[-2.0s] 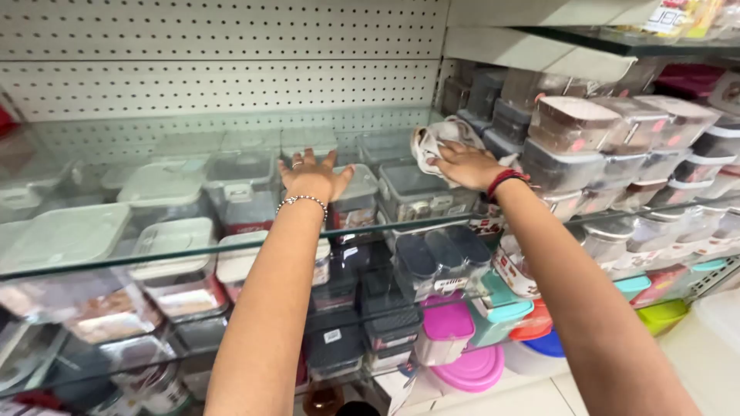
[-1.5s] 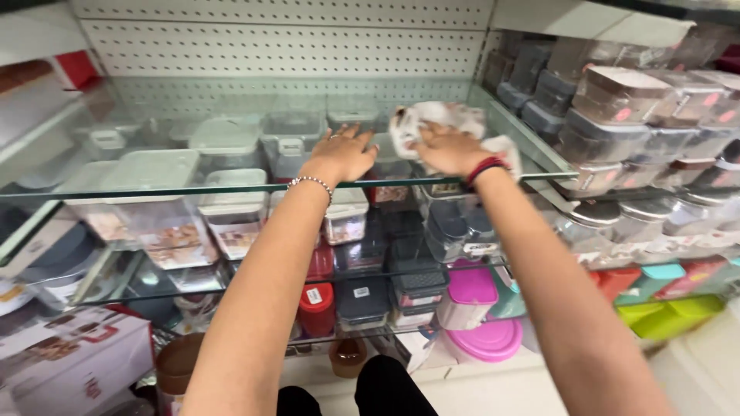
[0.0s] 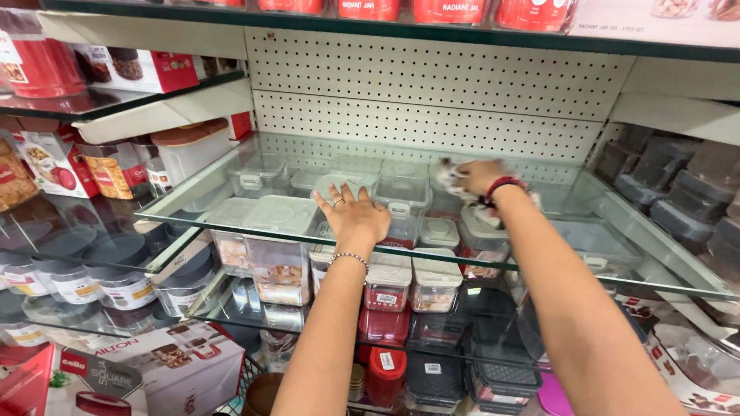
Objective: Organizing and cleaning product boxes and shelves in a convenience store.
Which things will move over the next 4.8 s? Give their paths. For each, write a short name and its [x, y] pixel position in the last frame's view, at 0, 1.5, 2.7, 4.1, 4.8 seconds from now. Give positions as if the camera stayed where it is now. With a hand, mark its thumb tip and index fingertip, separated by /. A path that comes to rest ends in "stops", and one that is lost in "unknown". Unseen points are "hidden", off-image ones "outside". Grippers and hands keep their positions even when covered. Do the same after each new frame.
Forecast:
off-white cleaning cloth: [460, 183] [455, 182] [347, 216] [362, 208] [359, 208]
left hand: [376, 206]/[359, 188] [384, 204]/[365, 185] [309, 165]/[287, 159] [327, 178]/[312, 179] [328, 180]/[314, 184]
right hand: [453, 186]/[456, 170] [462, 173]/[463, 163] [343, 225]/[321, 197] [356, 210]/[356, 183] [355, 209]/[358, 196]

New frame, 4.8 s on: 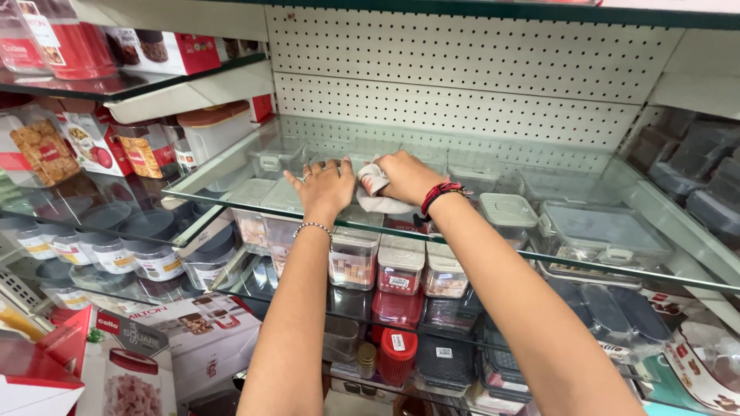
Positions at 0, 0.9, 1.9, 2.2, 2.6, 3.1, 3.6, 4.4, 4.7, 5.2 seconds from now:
off-white cleaning cloth: [375, 188] [366, 181] outside outside [216, 135] [476, 134] [367, 174] [403, 69] [421, 65] [442, 79]
red and white Cello cookie jar box: [30, 384] [30, 384] outside outside outside [395, 162] [414, 123] [407, 151] [408, 147] [401, 124]
left hand: [344, 160]/[332, 164] [337, 196]/[332, 177] outside outside outside [398, 161]/[314, 108] [376, 160]/[370, 122] [393, 173]/[361, 122] [392, 160]/[360, 116] [383, 140]/[357, 99]
right hand: [370, 189]/[374, 176] [377, 181]/[379, 168] outside outside [157, 150]/[181, 107] [457, 139]/[464, 116] [387, 184]/[364, 151] [370, 72]/[410, 64] [416, 59]/[424, 26] [411, 145]/[433, 78]

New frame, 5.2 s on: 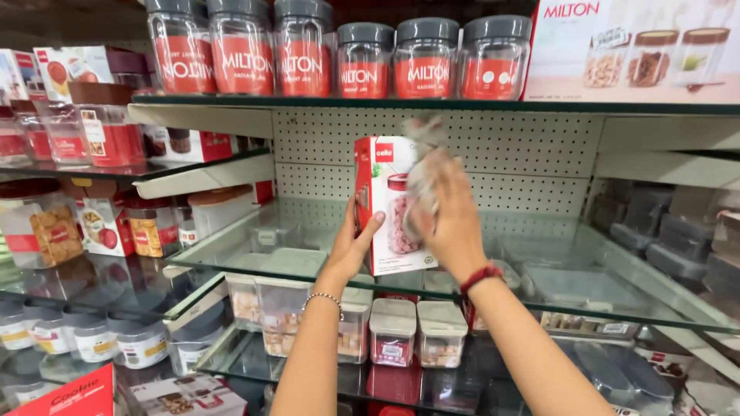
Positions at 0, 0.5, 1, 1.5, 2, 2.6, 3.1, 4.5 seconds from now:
off-white cleaning cloth: [423, 173] [417, 195] [447, 207] [445, 200] [445, 211] [395, 226] [404, 234] [323, 210]
red and white Cello cookie jar box: [395, 205] [387, 202] [397, 212] [406, 209] [405, 211] [416, 207] [367, 201] [283, 170]
left hand: [383, 218]/[361, 190] [367, 208]/[347, 198] [379, 222]/[349, 201] [398, 251]/[354, 195] [385, 235]/[365, 211] [394, 254]/[363, 202] [362, 243]/[319, 196] [276, 219]/[279, 201]
right hand: [404, 220]/[416, 173] [389, 241]/[412, 184] [422, 230]/[437, 201] [435, 209]/[461, 168] [424, 232]/[438, 202] [405, 259]/[398, 219] [382, 243]/[394, 217] [310, 223]/[296, 194]

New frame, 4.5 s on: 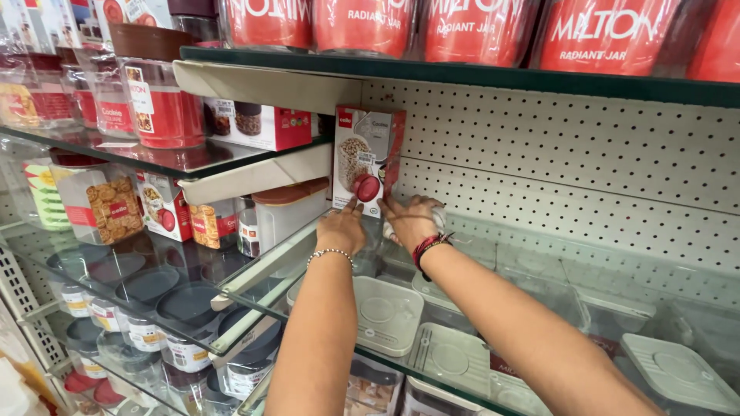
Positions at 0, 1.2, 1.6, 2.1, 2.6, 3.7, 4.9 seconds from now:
off-white cleaning cloth: [416, 222] [406, 266] [380, 330] outside outside outside [687, 311]
red and white Cello cookie jar box: outside outside outside outside outside [606, 294] [593, 287]
left hand: [355, 227]/[358, 203] [360, 247]/[350, 247] [362, 372]/[348, 362] outside outside outside/[544, 265] [604, 369]/[499, 250]
right hand: [396, 237]/[382, 197] [398, 266]/[401, 282] [389, 356]/[377, 308] outside outside outside [690, 291]/[720, 269]

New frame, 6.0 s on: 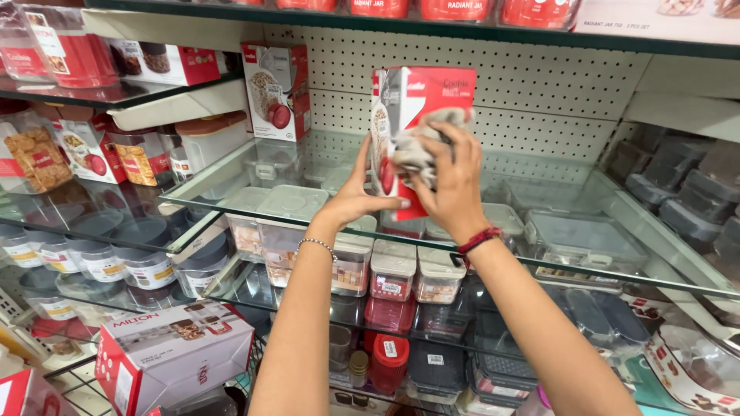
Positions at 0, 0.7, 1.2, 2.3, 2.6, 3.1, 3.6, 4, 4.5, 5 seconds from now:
off-white cleaning cloth: [423, 144] [460, 105] [436, 99] [407, 61] [460, 79] [371, 143] [326, 141] [325, 137] [326, 154] [304, 195]
red and white Cello cookie jar box: [422, 136] [412, 144] [408, 149] [416, 163] [422, 156] [354, 124] [316, 94] [318, 89] [324, 93] [324, 93]
left hand: [403, 205]/[368, 131] [399, 189]/[348, 134] [402, 203]/[371, 136] [396, 207]/[373, 131] [403, 206]/[375, 131] [342, 168]/[319, 138] [310, 163]/[302, 127] [305, 152]/[300, 131] [304, 157]/[307, 151] [291, 207]/[296, 202]
right hand: [417, 172]/[424, 131] [444, 116]/[477, 86] [429, 128]/[442, 87] [387, 59]/[398, 71] [435, 107]/[447, 67] [377, 159]/[390, 108] [346, 153]/[323, 133] [340, 140]/[321, 119] [343, 164]/[333, 153] [317, 204]/[311, 190]

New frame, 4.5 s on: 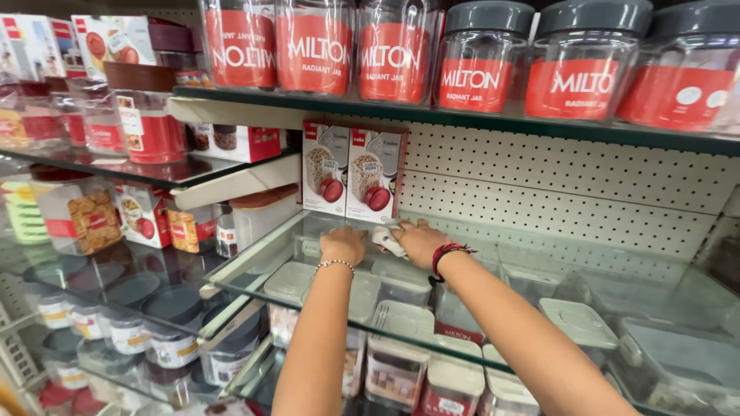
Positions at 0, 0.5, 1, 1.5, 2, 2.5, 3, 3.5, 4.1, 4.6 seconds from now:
off-white cleaning cloth: [387, 239] [379, 300] outside outside [263, 301] [694, 205] [565, 236] [497, 224] [591, 234] [577, 227]
red and white Cello cookie jar box: hidden hidden hidden outside outside [574, 291] [542, 309] [535, 294] [527, 283] [548, 283]
left hand: [362, 239]/[364, 232] [359, 308]/[362, 299] outside unknown
right hand: [406, 251]/[394, 238] [394, 312]/[386, 293] outside outside [206, 370]/[156, 318] [727, 222]/[714, 188] [562, 241]/[566, 234] [507, 228]/[515, 227] [595, 240]/[599, 233] [583, 233]/[583, 228]

